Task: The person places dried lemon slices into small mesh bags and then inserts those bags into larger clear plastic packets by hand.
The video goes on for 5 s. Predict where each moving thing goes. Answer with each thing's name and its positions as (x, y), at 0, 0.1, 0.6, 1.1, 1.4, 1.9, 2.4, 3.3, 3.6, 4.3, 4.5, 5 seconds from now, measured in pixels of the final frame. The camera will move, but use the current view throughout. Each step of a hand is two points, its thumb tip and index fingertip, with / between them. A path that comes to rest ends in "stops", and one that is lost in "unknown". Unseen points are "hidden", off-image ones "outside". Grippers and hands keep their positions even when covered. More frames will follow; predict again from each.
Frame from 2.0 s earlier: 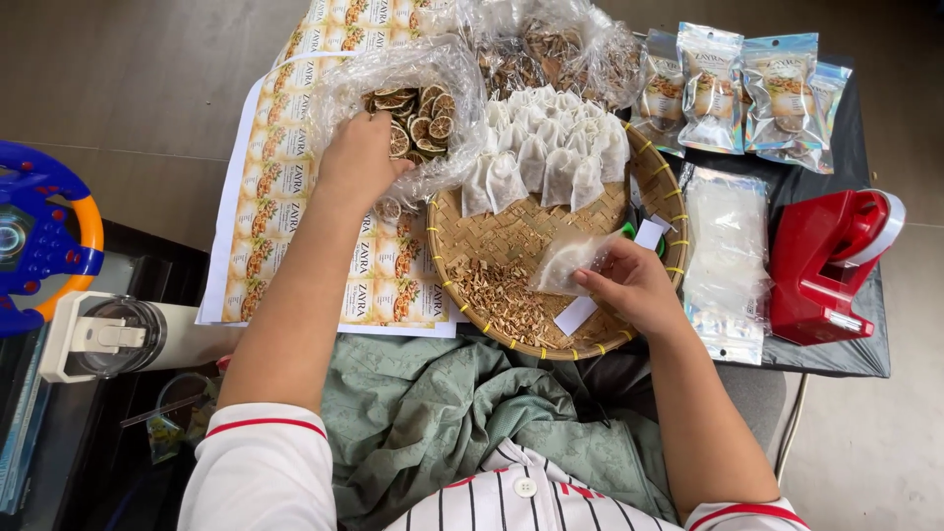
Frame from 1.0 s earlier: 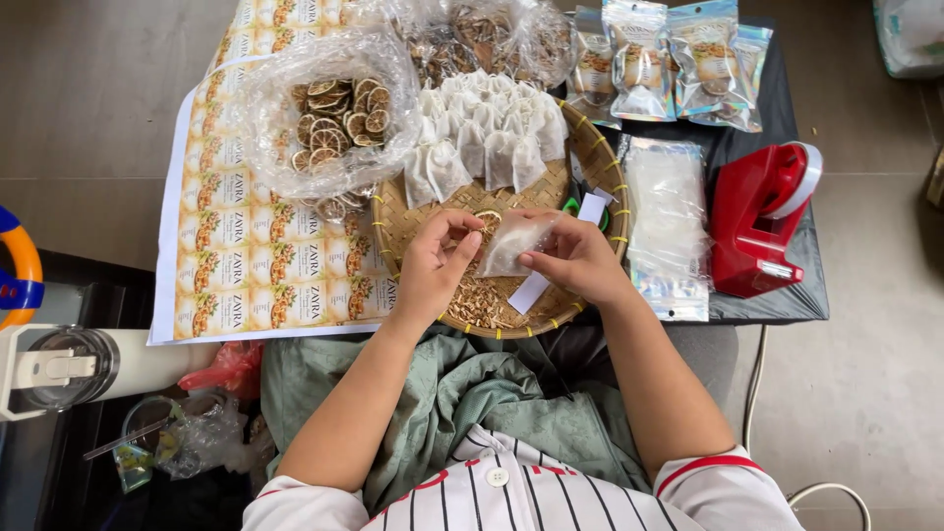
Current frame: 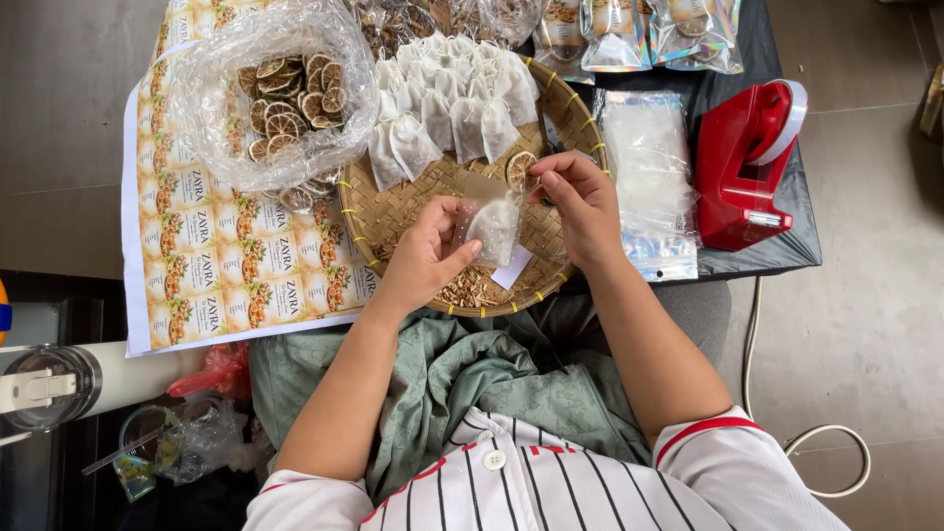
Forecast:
dried lemon slice: (521, 170) (520, 181) (504, 197) (506, 200) (502, 206) (495, 216) (498, 216) (494, 221) (491, 222) (493, 228) (483, 230) (477, 237)
left hand: (479, 247)/(471, 212) (479, 248)/(471, 213) (480, 248)/(474, 208) (480, 249)/(475, 211) (479, 250)/(473, 212) (479, 250)/(474, 215) (478, 251)/(474, 219) (484, 265)/(467, 208) (483, 260)/(469, 204) stops
right hand: (545, 173)/(536, 168) (543, 178)/(534, 177) (519, 198)/(516, 191) (514, 202)/(517, 180) (512, 209)/(515, 187) (509, 218)/(515, 207) (509, 220)/(506, 198) (504, 218)/(501, 199) (499, 225)/(503, 204) (501, 223)/(495, 207) (494, 219)/(487, 209) (493, 242)/(496, 222)

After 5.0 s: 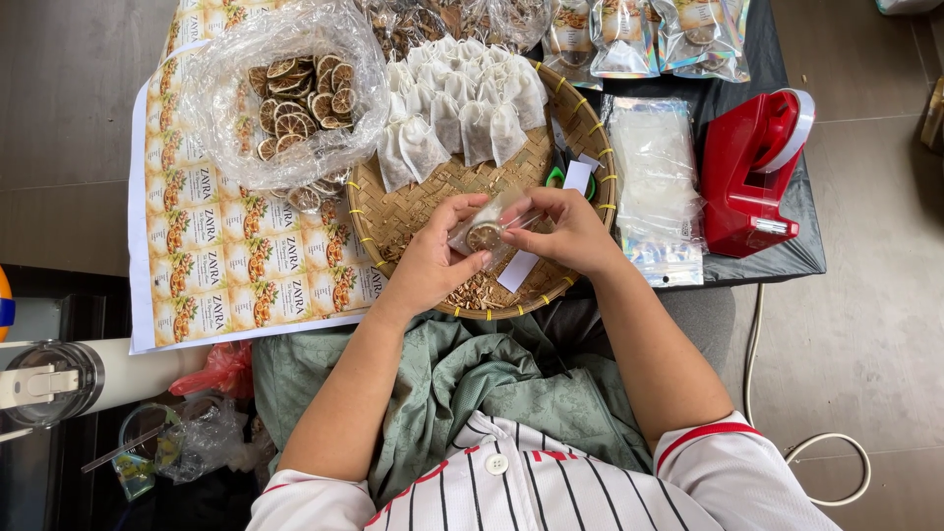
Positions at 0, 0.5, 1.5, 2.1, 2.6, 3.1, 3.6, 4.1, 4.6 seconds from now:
left hand: (487, 257)/(483, 198) (489, 258)/(482, 198) (472, 256)/(484, 205) (469, 253)/(482, 204) (469, 255)/(486, 207) (479, 257)/(483, 205) (489, 248)/(490, 208) (485, 253)/(489, 213) (472, 243)/(474, 203)
right hand: (500, 241)/(502, 222) (501, 242)/(500, 223) (503, 231)/(505, 216) (503, 235)/(508, 219) (506, 234)/(507, 219) (503, 236)/(502, 225) (501, 246)/(500, 233) (498, 259)/(497, 247) (511, 238)/(506, 212)

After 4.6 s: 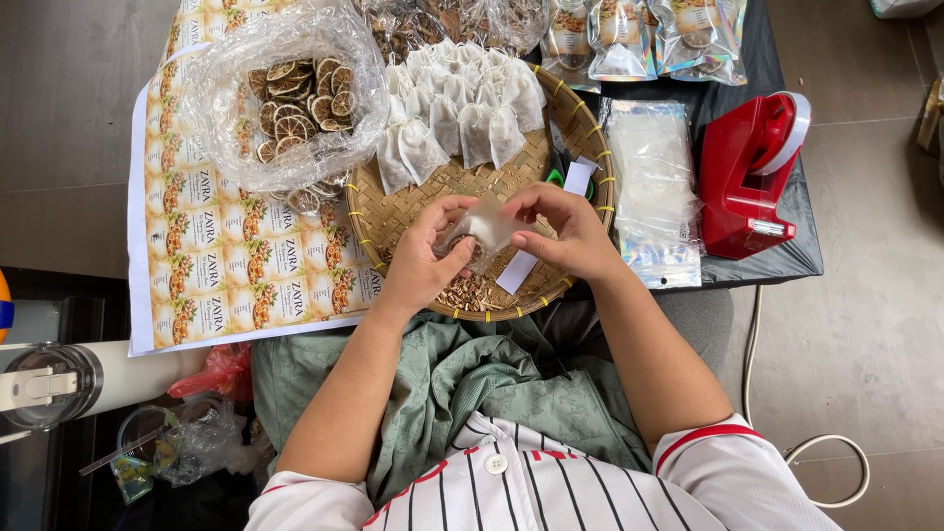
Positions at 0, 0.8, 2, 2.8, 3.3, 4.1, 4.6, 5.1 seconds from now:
small clear packet with white tea bag: (479, 232) (491, 204) (468, 221) (475, 238) (475, 240) (483, 244) stops
left hand: (471, 244)/(473, 204) (478, 239)/(449, 203) (473, 240)/(463, 198) (471, 232)/(470, 218) (471, 229)/(472, 218) (479, 233)/(475, 230) (474, 227)/(478, 223) (469, 223)/(471, 220)
right hand: (509, 239)/(505, 213) (507, 217)/(515, 205) (499, 237)/(486, 214) (500, 231)/(490, 217) (503, 231)/(504, 217) (501, 230)/(503, 219) (503, 224)/(504, 217) (502, 235)/(501, 216)

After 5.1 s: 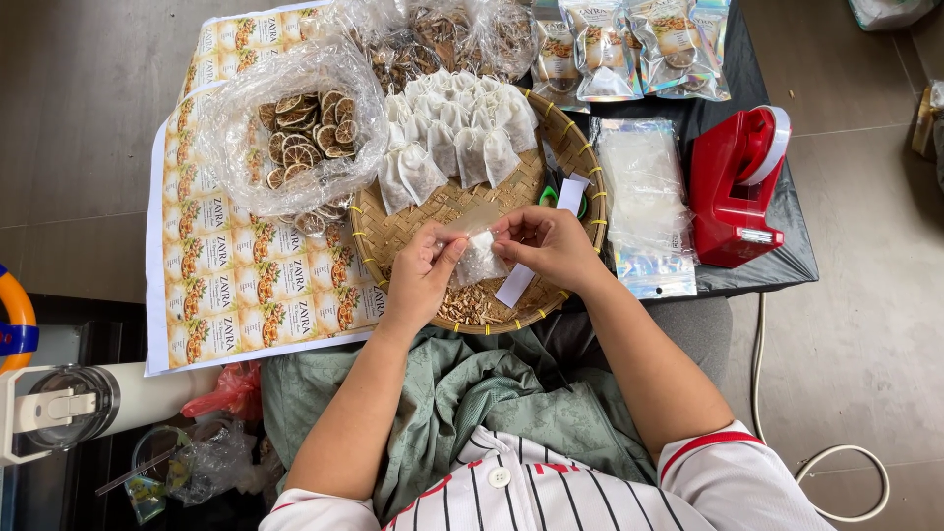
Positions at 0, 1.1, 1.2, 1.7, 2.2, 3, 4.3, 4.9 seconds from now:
left hand: (463, 240)/(466, 238) (458, 240)/(461, 237) (467, 245)/(469, 242) (471, 248)/(469, 246) (472, 246)/(468, 233) (455, 244)/(459, 256) (468, 253)/(463, 244) (462, 251)/(458, 240)
right hand: (496, 251)/(495, 233) (494, 246)/(491, 223) (491, 248)/(493, 222) (492, 245)/(489, 222) (497, 238)/(490, 223) (508, 235)/(498, 241) (494, 248)/(496, 231) (510, 239)/(506, 202)

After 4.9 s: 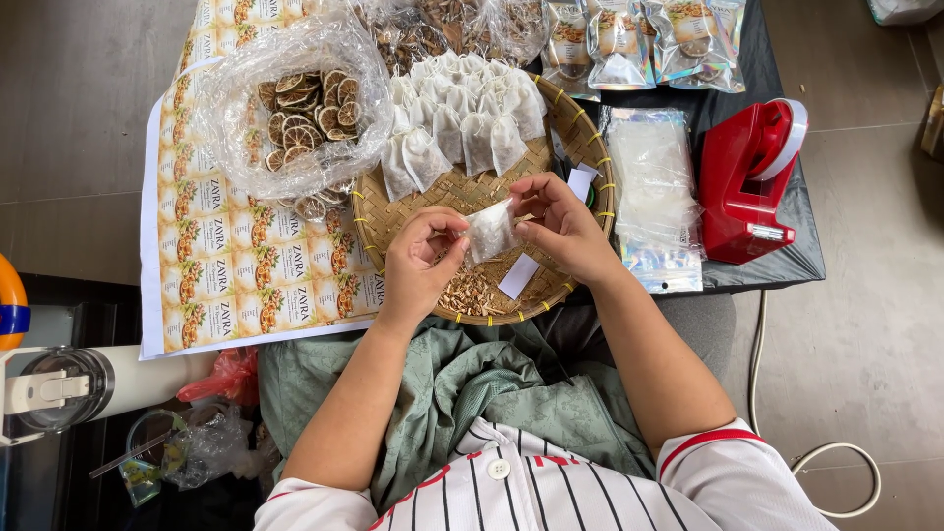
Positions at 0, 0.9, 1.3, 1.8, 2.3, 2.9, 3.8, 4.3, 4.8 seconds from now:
small clear packet with white tea bag: (491, 232) (487, 238) (487, 241) (488, 229) (488, 224) (487, 228) (501, 208) (508, 207) (506, 202)
dried lemon slice: hidden hidden hidden hidden (488, 219) (487, 222) (502, 205) (513, 201) (511, 199)
left hand: (469, 241)/(466, 229) (491, 257)/(480, 233) (488, 256)/(476, 233) (476, 240)/(465, 231) (463, 232)/(460, 239) (459, 236)/(466, 232) (449, 227)/(455, 217) stops
right hand: (518, 229)/(515, 191) (493, 258)/(493, 212) (500, 254)/(496, 219) (510, 228)/(514, 208) (516, 221)/(520, 220) (514, 224)/(514, 208) (529, 200)/(528, 186) (525, 209)/(512, 188) (588, 210)/(576, 198)

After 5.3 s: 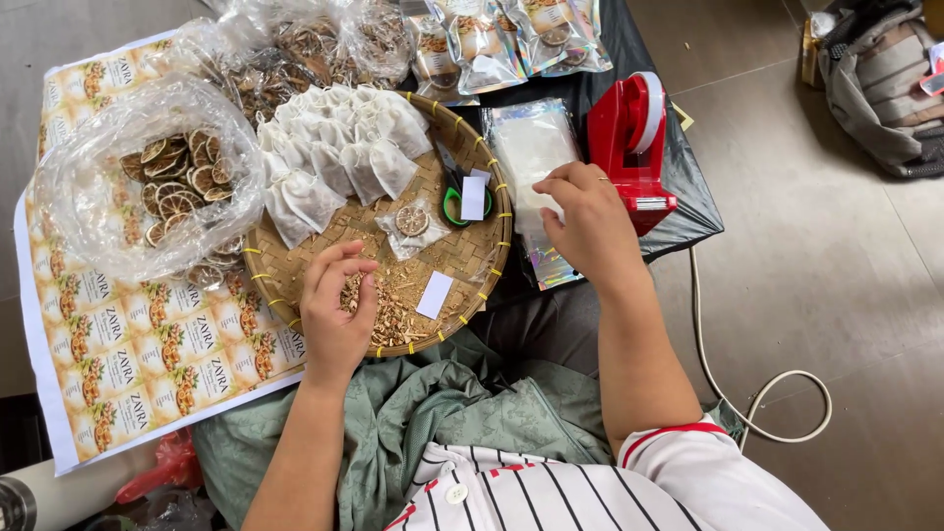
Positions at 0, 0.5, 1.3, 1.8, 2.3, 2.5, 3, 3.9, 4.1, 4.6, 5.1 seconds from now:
empty clear dotted packet: hidden hidden (504, 187) (409, 304) (370, 309) (371, 308) (363, 288) (374, 309) (361, 298) (380, 295) (598, 186)
left hand: (367, 272)/(375, 266) (428, 279)/(439, 268) (530, 268)/(520, 222) (396, 287)/(395, 259) (360, 288)/(363, 270) (359, 290)/(362, 272) (338, 282)/(335, 269) (351, 291)/(346, 288) (333, 284)/(326, 283) (355, 296)/(347, 290) (441, 293)/(444, 278)
right hand: (548, 209)/(538, 194) (544, 197)/(539, 192) (580, 185)/(574, 186) (423, 259)/(416, 256) (382, 267)/(371, 255) (386, 254)/(378, 247) (406, 254)/(429, 260) (407, 261)/(402, 261) (441, 224)/(426, 224) (391, 303)/(377, 230) (588, 179)/(597, 173)

